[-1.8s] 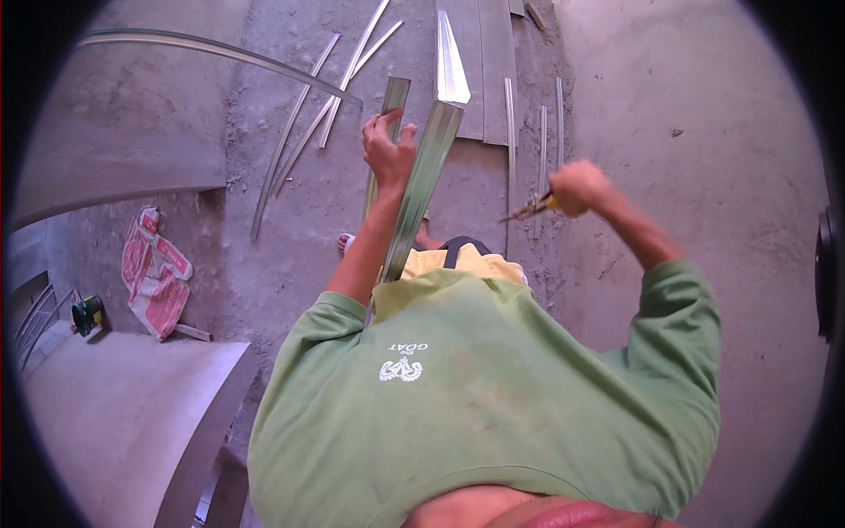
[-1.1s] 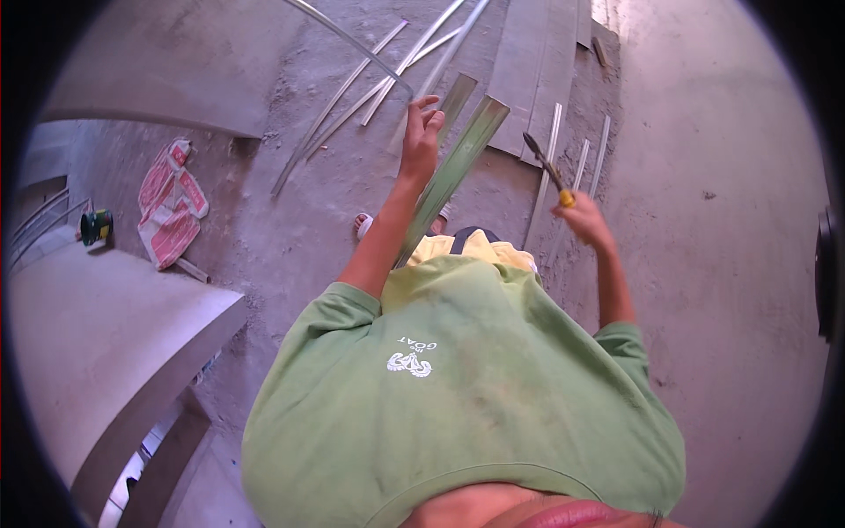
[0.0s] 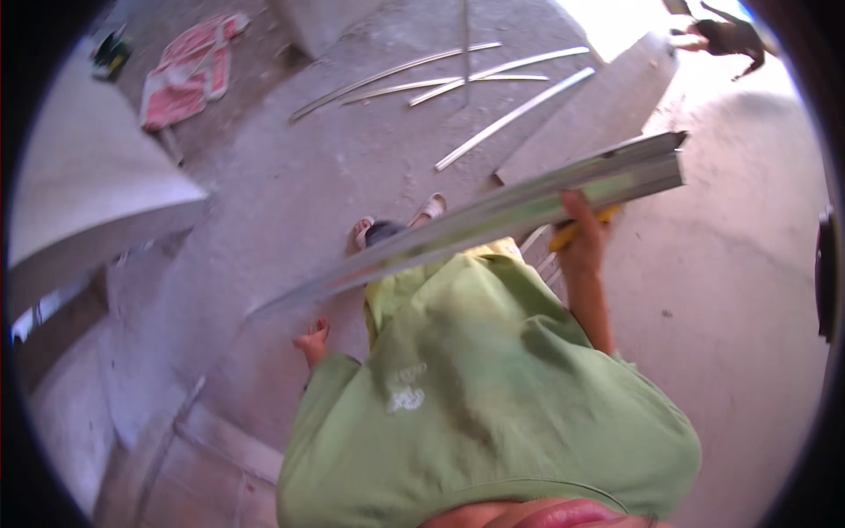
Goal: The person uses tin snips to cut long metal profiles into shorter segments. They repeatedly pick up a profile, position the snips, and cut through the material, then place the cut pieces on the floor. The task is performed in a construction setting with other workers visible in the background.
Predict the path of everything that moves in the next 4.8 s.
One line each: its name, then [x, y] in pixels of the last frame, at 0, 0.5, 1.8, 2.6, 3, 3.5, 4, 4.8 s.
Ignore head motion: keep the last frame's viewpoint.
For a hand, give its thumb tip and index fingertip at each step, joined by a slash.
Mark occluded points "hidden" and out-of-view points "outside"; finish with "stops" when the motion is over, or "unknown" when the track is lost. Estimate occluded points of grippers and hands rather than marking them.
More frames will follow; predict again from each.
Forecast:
yellow-handled tin snips: [607, 214] [684, 208] [563, 318] [500, 364] [508, 376] [537, 408] [536, 416] [624, 519]
long metal profile: [488, 218] [518, 217] [621, 257] [571, 309] [570, 328] [593, 337] [572, 393] [406, 495]
left hand: [286, 331]/[304, 322] [298, 273]/[290, 271] [391, 322]/[378, 311] [363, 353]/[351, 336] [350, 375]/[334, 363] [329, 389]/[322, 386] [356, 414]/[353, 411] [326, 461]/[318, 460]
right hand: [571, 195]/[586, 183] [657, 188]/[661, 180] [587, 314]/[555, 279] [477, 363]/[488, 346] [485, 373]/[495, 364] [514, 412]/[534, 394] [517, 420]/[529, 397] [607, 513]/[625, 499]

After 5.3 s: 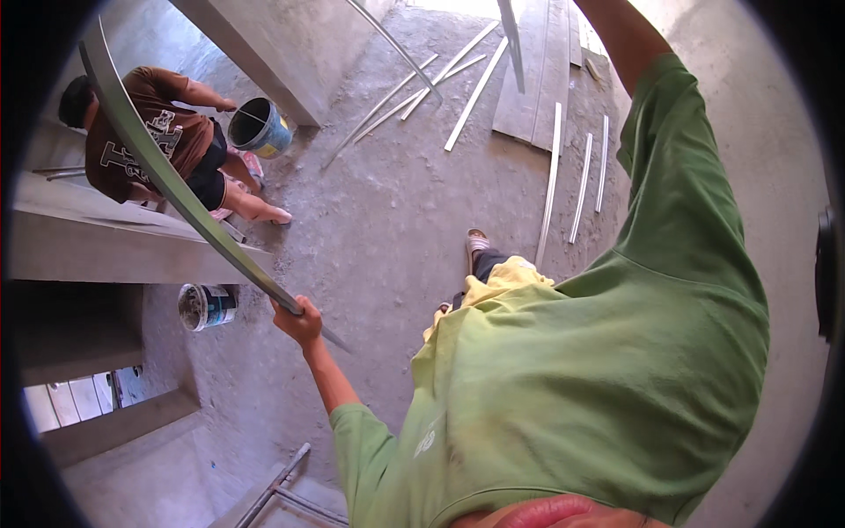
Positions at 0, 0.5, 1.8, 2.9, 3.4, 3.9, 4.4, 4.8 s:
yellow-handled tin snips: [541, 2] outside [530, 134] [554, 327] [560, 308] [556, 306] [556, 304] [532, 286]
long metal profile: [178, 191] [318, 101] [334, 110] [459, 283] [480, 228] [485, 225] [493, 217] [475, 202]
left hand: [298, 297]/[292, 295] [358, 301]/[336, 297] [331, 114]/[355, 136] [379, 282]/[424, 275] [461, 176]/[496, 200] [460, 178]/[490, 195] [464, 176]/[494, 194] [452, 166]/[485, 183]
right hand: outside [480, 1]/outside [530, 150]/[533, 150] [587, 368]/[567, 322] [595, 356]/[569, 304] [577, 349]/[564, 300] [562, 342]/[570, 329] [544, 336]/[542, 307]

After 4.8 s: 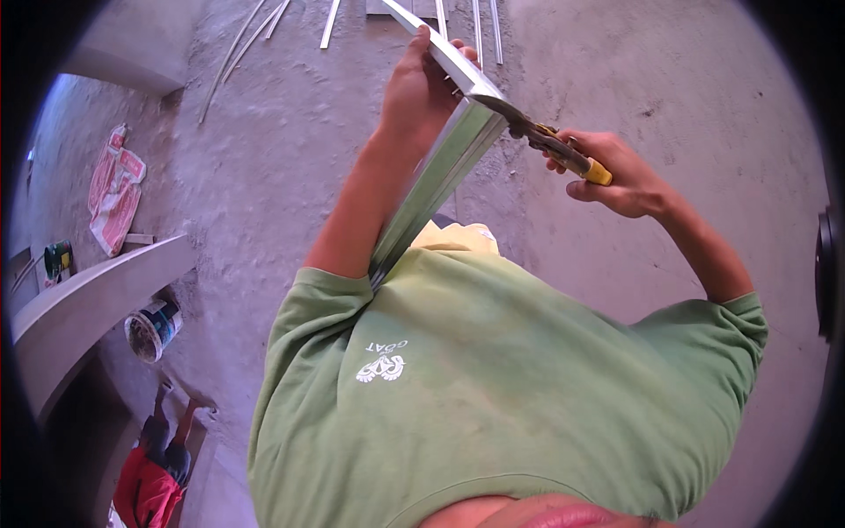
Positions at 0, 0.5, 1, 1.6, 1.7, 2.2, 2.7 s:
yellow-handled tin snips: [547, 140] [544, 144] [554, 161] [558, 138] [575, 143] [562, 132] [457, 107]
long metal profile: [452, 63] [451, 67] [457, 66] [445, 53] [453, 54] [400, 46] [329, 35]
cut metal profile length: hidden hidden hidden hidden hidden [452, 179] [381, 164]
left hand: [418, 28]/[456, 42] [422, 32]/[457, 49] [420, 34]/[464, 47] [417, 28]/[459, 39] [428, 31]/[468, 42] [365, 34]/[410, 31] [307, 20]/[346, 27]
right hand: [577, 188]/[563, 159] [580, 189]/[580, 177] [577, 217]/[567, 181] [583, 185]/[591, 174] [614, 192]/[622, 179] [543, 172]/[535, 155] [377, 177]/[387, 137]

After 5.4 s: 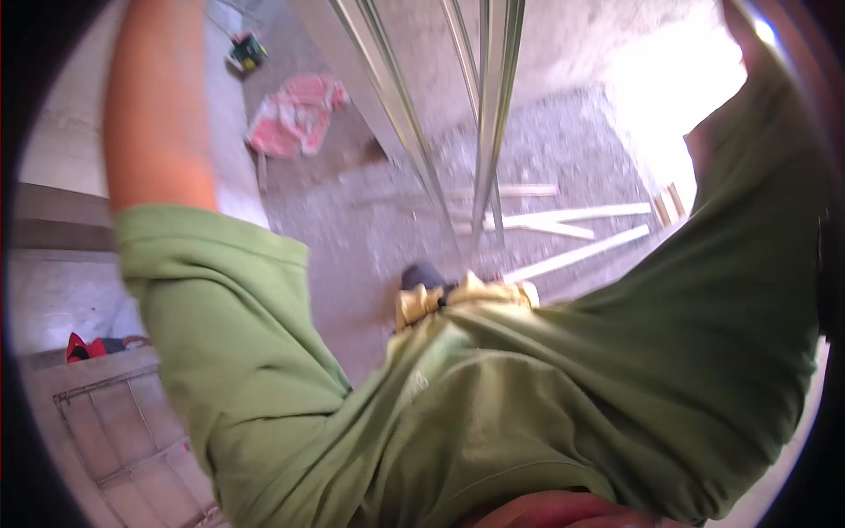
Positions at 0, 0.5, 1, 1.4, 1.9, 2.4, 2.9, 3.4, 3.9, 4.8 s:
yellow-handled tin snips: hidden hidden [510, 213] [510, 332] [461, 339] stops
long metal profile: [393, 106] outside [398, 36] [448, 192] stops
cut metal profile length: [495, 106] outside [394, 42] [439, 201] stops
short metal profile offcut: [578, 253] [578, 253] [578, 253] [578, 253] [578, 253] [578, 253] [554, 294] [554, 297] [548, 292] [567, 318]
bunch of short metal profiles: [528, 214] [528, 214] [528, 214] [528, 214] [528, 214] [528, 214] [498, 208] [496, 210] [497, 182] [418, 193]

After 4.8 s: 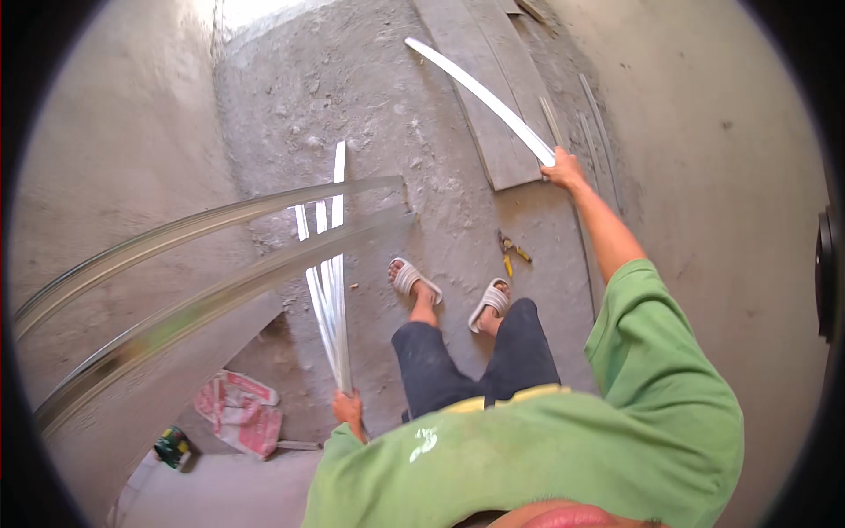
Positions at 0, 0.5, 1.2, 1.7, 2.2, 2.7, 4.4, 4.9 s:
short metal profile offcut: [508, 116] [558, 303] [669, 234] [669, 234] [669, 234] hidden hidden hidden
bunch of short metal profiles: [327, 284] hidden hidden [625, 243] [623, 167] [618, 213] stops
long narrow metal profile: [578, 224] [578, 224] [578, 224] [578, 224] [578, 224] [578, 224] [281, 430] [282, 453]
right hand: [543, 172]/[556, 160] [589, 381]/[595, 373] [657, 355]/[663, 352] [550, 470]/[546, 469] [571, 438]/[568, 438] [588, 294]/[596, 289] [552, 288]/[561, 279] [513, 276]/[527, 249]

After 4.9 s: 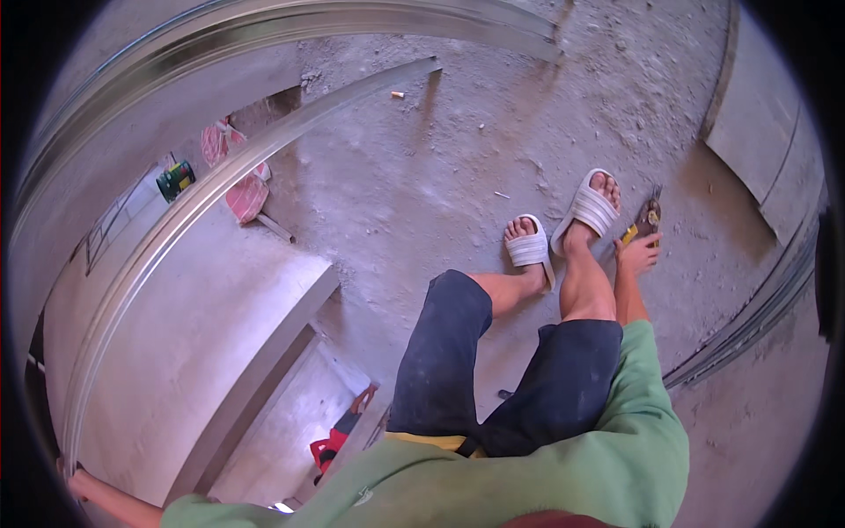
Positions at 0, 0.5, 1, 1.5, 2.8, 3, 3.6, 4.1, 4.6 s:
yellow-handled tin snips: [643, 222] [673, 293] hidden hidden hidden hidden hidden hidden hidden
long narrow metal profile: [118, 354] [126, 362] outside [131, 511] [127, 511] [133, 510] [138, 517] [145, 517] [147, 515]
right hand: [619, 240]/[663, 233] [656, 313]/[666, 312] unknown

